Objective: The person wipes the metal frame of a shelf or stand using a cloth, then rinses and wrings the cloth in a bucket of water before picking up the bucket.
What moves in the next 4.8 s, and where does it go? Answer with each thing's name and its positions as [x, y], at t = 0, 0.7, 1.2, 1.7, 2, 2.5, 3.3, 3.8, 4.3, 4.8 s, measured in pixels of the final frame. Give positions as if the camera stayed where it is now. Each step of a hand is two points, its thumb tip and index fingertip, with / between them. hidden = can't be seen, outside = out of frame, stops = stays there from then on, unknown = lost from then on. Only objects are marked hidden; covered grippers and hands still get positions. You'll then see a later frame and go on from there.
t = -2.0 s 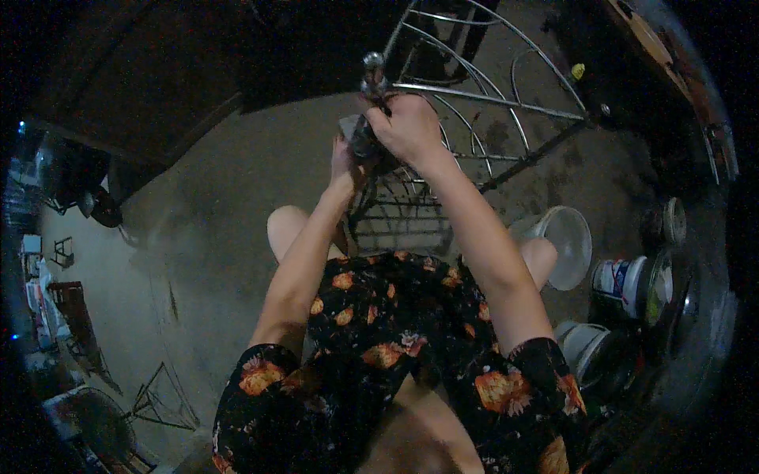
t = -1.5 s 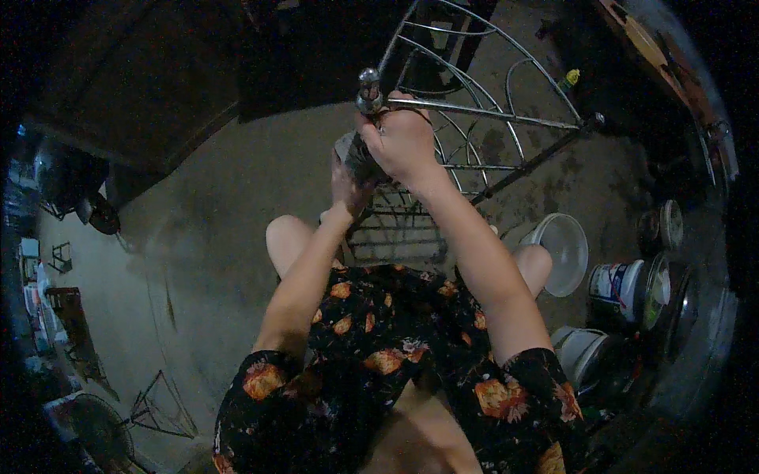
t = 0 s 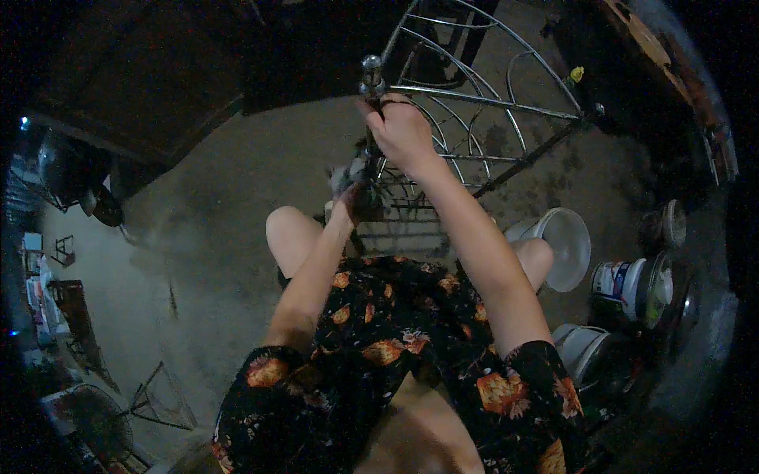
gray cleaning cloth: [352, 180] [440, 155] [397, 87] [421, 42] [399, 77] [404, 72] [391, 91] [464, 77] [410, 93] [445, 66]
left hand: [350, 176]/[358, 169] [371, 157]/[363, 154] [359, 149]/[366, 143] [374, 150]/[374, 150] [375, 152]/[366, 150] [372, 151]/[365, 153] [361, 152]/[362, 153] [369, 153]/[366, 156] [372, 152]/[370, 155] [337, 158]/[336, 152]
right hand: [370, 110]/[382, 110] [440, 152]/[448, 141] [393, 100]/[390, 89] [425, 62]/[421, 45] [393, 106]/[386, 95] [412, 93]/[407, 74] [405, 102]/[403, 86] [463, 87]/[460, 78] [427, 98]/[419, 79] [436, 74]/[434, 62]

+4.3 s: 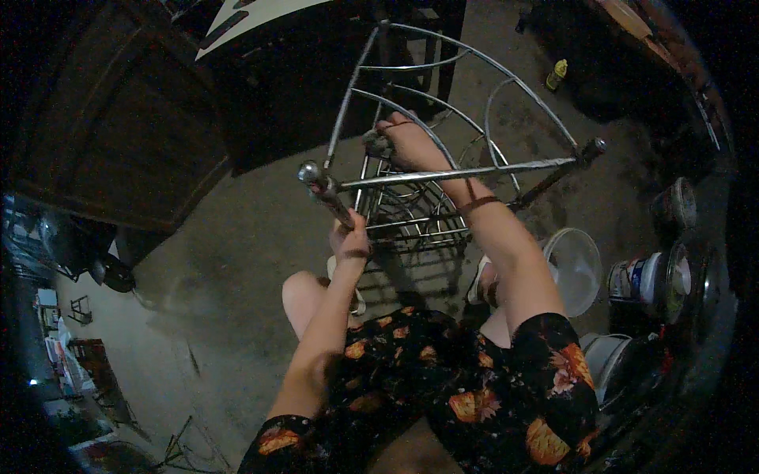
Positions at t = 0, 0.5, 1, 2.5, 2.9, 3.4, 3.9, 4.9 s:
gray cleaning cloth: [378, 143] [413, 101] [483, 122] [378, 218] [434, 203] [428, 211] [490, 146] [411, 205]
left hand: [351, 215]/[350, 217] [316, 228]/[314, 222] [339, 208]/[342, 211] [348, 200]/[355, 198] [334, 199]/[341, 196] [325, 195]/[332, 195] [322, 197]/[330, 198] [347, 198]/[351, 201]
right hand: [398, 145]/[386, 125] [405, 113]/[400, 100] [469, 139]/[471, 122] [385, 236]/[369, 212] [452, 224]/[444, 202] [426, 231]/[418, 193] [490, 172]/[491, 160] [429, 229]/[427, 196]

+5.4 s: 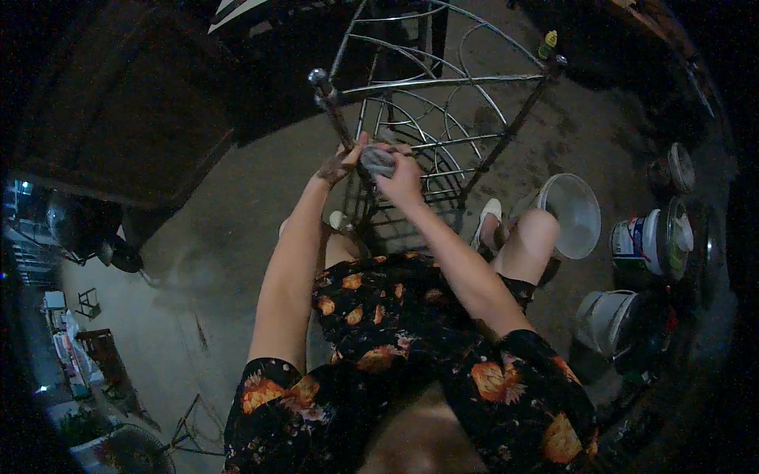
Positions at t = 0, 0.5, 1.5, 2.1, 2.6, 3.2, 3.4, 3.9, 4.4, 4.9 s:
gray cleaning cloth: [378, 160] [377, 177] [372, 192] [446, 163] [441, 161] [389, 180] [446, 166] [417, 169] [408, 183] [411, 165]
left hand: [366, 141]/[366, 139] [372, 145]/[372, 141] [374, 146]/[370, 151] [388, 126]/[382, 132] [385, 122]/[380, 129] [389, 123]/[382, 132] [395, 124]/[385, 132] stops
right hand: [386, 173]/[392, 152] [368, 191]/[375, 177] [367, 206]/[376, 197] [454, 166]/[458, 151] [458, 160]/[458, 152] [399, 193]/[389, 174] [460, 174]/[454, 152] [410, 179]/[418, 156] [419, 189]/[414, 161] [397, 178]/[401, 163]

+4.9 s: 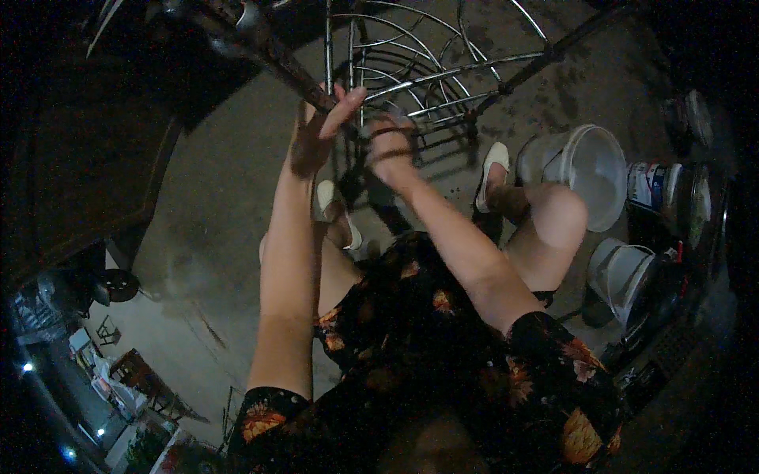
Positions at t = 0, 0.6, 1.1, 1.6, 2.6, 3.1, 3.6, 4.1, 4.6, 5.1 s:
gray cleaning cloth: [389, 123] [364, 140] [373, 180] [374, 133] [393, 141] [377, 138] [369, 136] [368, 136] [363, 129] [433, 167]
left hand: [359, 95]/[345, 104] [367, 106]/[357, 102] [358, 170]/[368, 168] [376, 133]/[357, 118] [387, 129]/[375, 126] [365, 126]/[375, 122] [356, 126]/[365, 129] [351, 130]/[351, 124] [354, 120]/[358, 121] [408, 162]/[420, 153]
right hand: [372, 145]/[375, 123] [356, 148]/[360, 108] [385, 175]/[372, 154] [376, 142]/[380, 133] [375, 115]/[377, 122] [371, 119]/[386, 122] [355, 116]/[371, 119] [351, 119]/[380, 128] [348, 121]/[376, 123] [357, 121]/[381, 119]

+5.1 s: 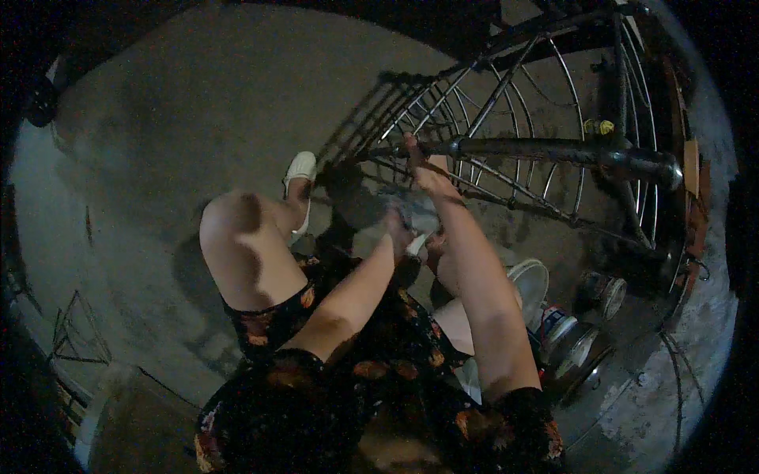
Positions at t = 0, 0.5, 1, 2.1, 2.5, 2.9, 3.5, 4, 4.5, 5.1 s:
gray cleaning cloth: [412, 213] [379, 158] [394, 166] [389, 163] [397, 162] [394, 161] [384, 158] [398, 180] [432, 213] [420, 219]
left hand: [396, 195]/[407, 193] [378, 148]/[396, 146] [381, 148]/[396, 147] [408, 157]/[409, 156] [381, 144]/[396, 142] [380, 144]/[393, 142] [374, 143]/[389, 141] [386, 158]/[401, 153] [425, 151]/[417, 153] [426, 112]/[404, 112]
right hand: [406, 138]/[413, 149] [408, 147]/[412, 154] [414, 147]/[409, 147] [412, 145]/[408, 142] [404, 147]/[404, 151] [408, 146]/[408, 150] [410, 152]/[410, 157] [402, 148]/[413, 138] [451, 196]/[436, 188] [432, 225]/[425, 198]

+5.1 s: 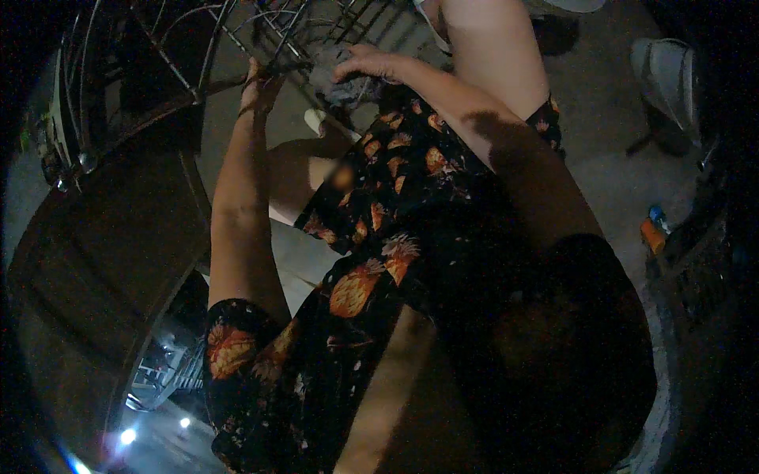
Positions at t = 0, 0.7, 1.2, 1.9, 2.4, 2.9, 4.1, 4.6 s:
gray cleaning cloth: [340, 77] [323, 63] [331, 83] [340, 74] [342, 50] [351, 36] outside [344, 69]
left hand: [253, 59]/[267, 61] [280, 67]/[295, 52] [296, 94]/[297, 80] [308, 70]/[311, 76] [305, 99]/[300, 86] [302, 81]/[300, 80] [300, 83]/[305, 80] [299, 80]/[300, 67]
right hand: [331, 78]/[334, 58] [324, 48]/[326, 46] [326, 59]/[321, 59] [339, 66]/[336, 59] [332, 49]/[321, 41] [348, 35]/[341, 29] outside [343, 66]/[339, 48]

